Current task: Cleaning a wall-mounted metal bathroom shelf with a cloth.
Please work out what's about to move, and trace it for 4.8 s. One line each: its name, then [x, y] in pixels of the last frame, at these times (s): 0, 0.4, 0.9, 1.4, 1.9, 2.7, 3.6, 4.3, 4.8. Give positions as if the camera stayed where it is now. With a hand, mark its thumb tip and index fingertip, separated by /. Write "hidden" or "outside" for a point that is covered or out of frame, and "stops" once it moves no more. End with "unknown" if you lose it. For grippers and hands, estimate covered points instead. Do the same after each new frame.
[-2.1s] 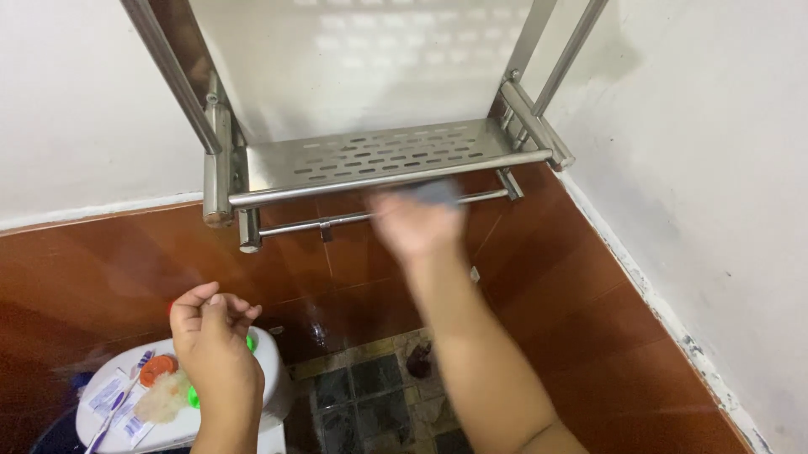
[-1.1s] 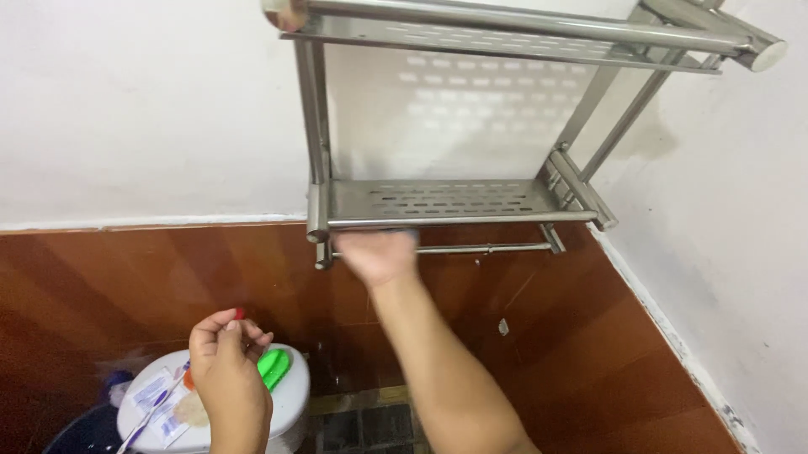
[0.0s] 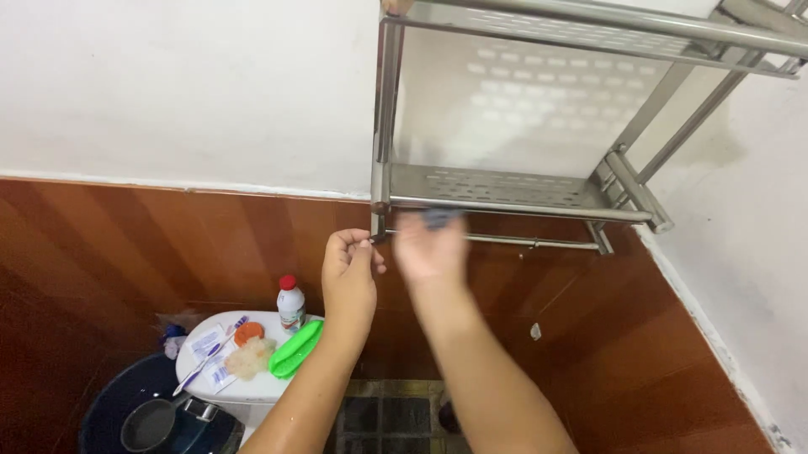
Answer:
gray cleaning cloth: [438, 218] [498, 221] [538, 216] [424, 226] [444, 294] [490, 322] hidden [455, 333] [423, 340]
left hand: [365, 241]/[367, 236] [342, 249]/[344, 242] [329, 266]/[330, 259] [313, 277]/[315, 271] [418, 294]/[404, 271] [463, 306]/[473, 309] [476, 358]/[462, 364] [442, 339]/[443, 341] [419, 304]/[408, 309]
right hand: [450, 204]/[438, 198] [522, 207]/[519, 200] [553, 194]/[541, 169] [433, 207]/[419, 192] [471, 269]/[434, 270] [501, 308]/[500, 285] [407, 424]/[399, 413] [487, 307]/[488, 296] [431, 321]/[428, 321]

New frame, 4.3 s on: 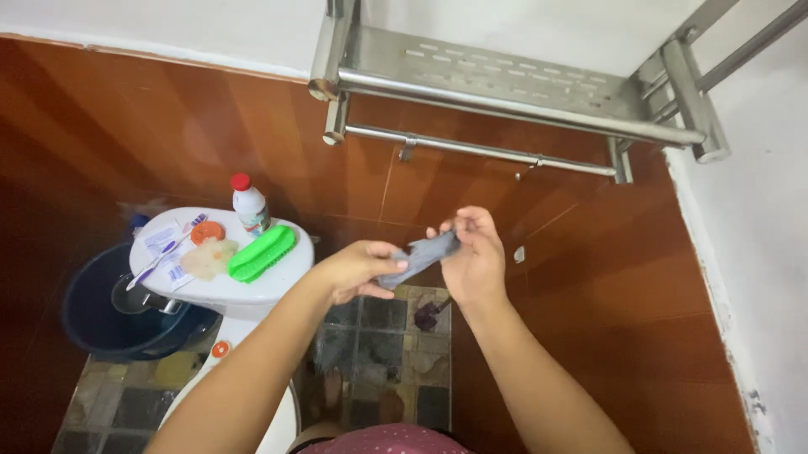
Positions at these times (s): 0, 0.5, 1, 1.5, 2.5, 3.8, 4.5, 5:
gray cleaning cloth: [420, 257] [381, 263] [324, 171] outside [334, 35] [348, 107] [367, 153] [367, 181]
left hand: [405, 262]/[408, 264] [377, 223]/[366, 227] [301, 132]/[311, 149] outside [330, 39]/[333, 65] [360, 126]/[357, 124] [339, 96]/[360, 88] [354, 185]/[377, 189]
right hand: [460, 233]/[463, 220] [393, 242]/[391, 242] [383, 156]/[385, 156] [406, 171]/[401, 164] [391, 189]/[390, 177] [392, 164]/[381, 158] [435, 193]/[423, 186] [369, 197]/[381, 159]

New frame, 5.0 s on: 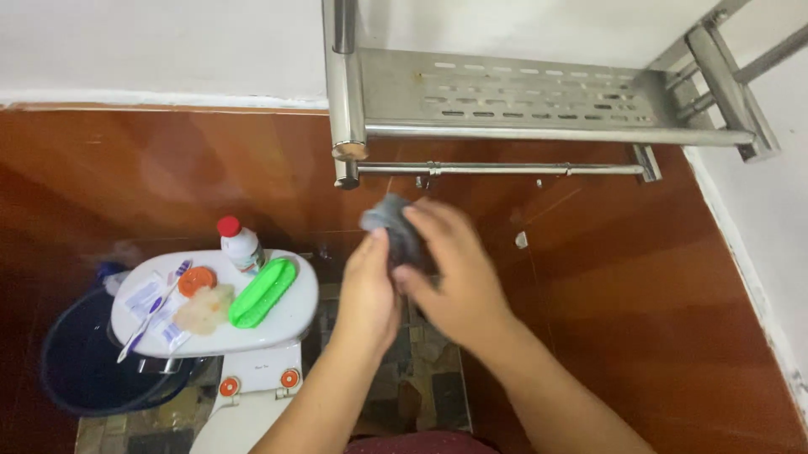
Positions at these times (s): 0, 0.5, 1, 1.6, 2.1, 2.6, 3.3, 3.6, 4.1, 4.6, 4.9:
gray cleaning cloth: [395, 230] [407, 174] [433, 163] [480, 170] [370, 195] [352, 199] [674, 190] [535, 177] [574, 178] [468, 179] [463, 193]
small metal sliding hook: [554, 175] [554, 175] [554, 175] [554, 175] [554, 175] [554, 175] [554, 175] hidden hidden hidden [448, 157]
left hand: [375, 229]/[398, 227] [331, 236]/[358, 245] [349, 227]/[367, 233] [393, 237]/[409, 245] [312, 253]/[329, 254] [302, 254]/[318, 252] [424, 245]/[435, 250] [428, 250]/[439, 253] [416, 249]/[427, 251] [418, 246]/[425, 243] [412, 257]/[420, 255]
right hand: [409, 256]/[420, 216] [409, 186]/[416, 165] [465, 174]/[458, 158] [507, 173]/[505, 168] [358, 207]/[335, 180] [360, 201]/[339, 198] [685, 196]/[708, 172] [536, 183]/[518, 173] [572, 178]/[573, 169] [480, 181]/[483, 167] [450, 152]/[450, 178]

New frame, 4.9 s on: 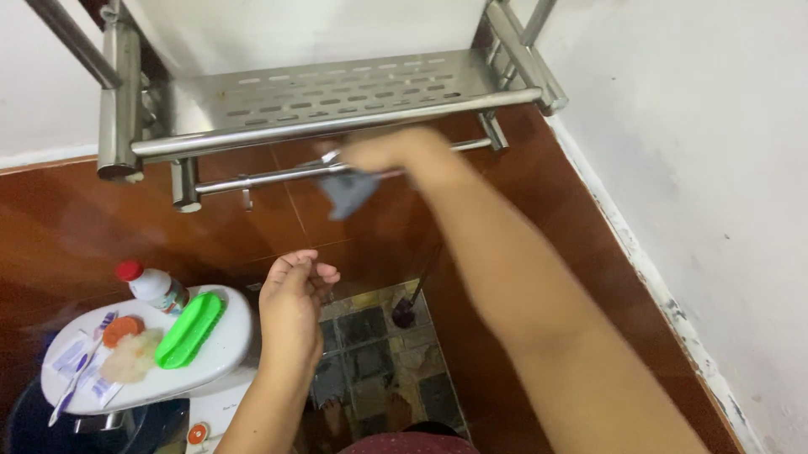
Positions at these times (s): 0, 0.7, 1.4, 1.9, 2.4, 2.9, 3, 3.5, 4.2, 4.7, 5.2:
gray cleaning cloth: [348, 190] [443, 154] [489, 151] [480, 147] [483, 144] [472, 141] [467, 144] [478, 163] [498, 133] [546, 121] [555, 116]
small metal sliding hook: [331, 159] [360, 164] [390, 170] stops
left hand: [303, 261]/[311, 257] [329, 250]/[338, 247] [395, 223]/[404, 220] [380, 244]/[387, 240] [355, 267]/[361, 260] [351, 268]/[358, 261] [345, 274]/[351, 267] [292, 289]/[299, 283] [318, 265]/[325, 261] [374, 233]/[385, 230] [422, 161]/[434, 163]
right hand: [320, 153]/[337, 179] [451, 166]/[444, 138] [517, 118]/[509, 100] [501, 94]/[484, 93] [491, 88]/[474, 101] [500, 114]/[493, 109] [500, 125]/[492, 112] [522, 152]/[496, 128] [507, 144]/[518, 124] [591, 121]/[573, 109] [569, 66]/[545, 81]

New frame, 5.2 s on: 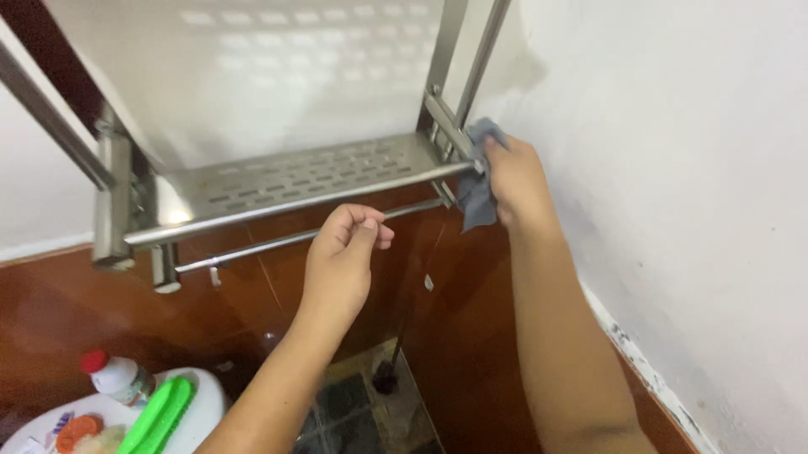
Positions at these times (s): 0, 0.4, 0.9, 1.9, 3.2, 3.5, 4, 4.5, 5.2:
gray cleaning cloth: [478, 177] [443, 106] [448, 122] [370, 321] [346, 314] [344, 319] hidden hidden hidden
left hand: [371, 220]/[382, 222] [313, 205]/[331, 202] [276, 202]/[294, 199] [357, 319]/[349, 301] [325, 310]/[331, 309] [328, 308]/[319, 304] [363, 306]/[354, 331] [360, 377]/[343, 391] [332, 333]/[329, 342]
right hand: [481, 139]/[466, 150] [478, 54]/[432, 71] [454, 121]/[438, 121] [396, 309]/[394, 290] [354, 306]/[362, 299] [347, 313]/[347, 286] [337, 436]/[333, 415] [336, 428]/[335, 422] [316, 402]/[319, 395]

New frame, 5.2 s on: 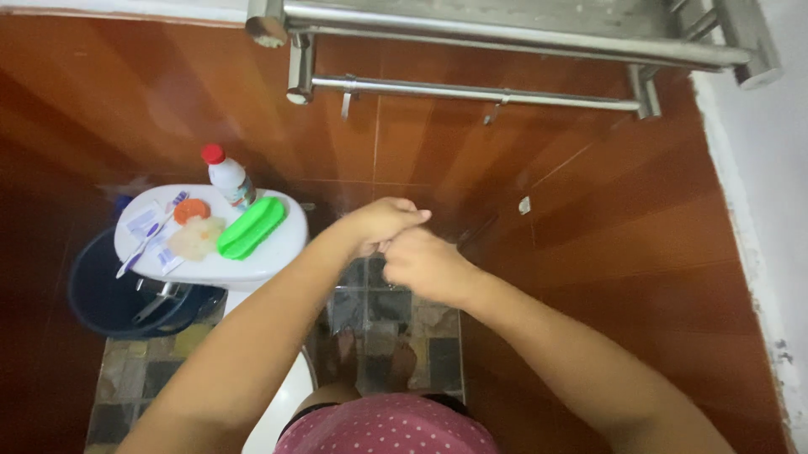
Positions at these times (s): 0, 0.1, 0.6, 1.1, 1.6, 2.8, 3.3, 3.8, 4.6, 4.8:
gray cleaning cloth: hidden [414, 235] [468, 195] [514, 188] [591, 155] hidden hidden hidden hidden hidden
left hand: [425, 222]/[417, 228] [422, 211]/[426, 214] [434, 164]/[445, 167] [549, 72]/[540, 116] outside outside outside/[440, 11] outside outside outside
right hand: [395, 280]/[399, 275] [414, 232]/[415, 226] [534, 179]/[536, 172] [562, 168]/[556, 149] [610, 47]/[587, 22] unknown

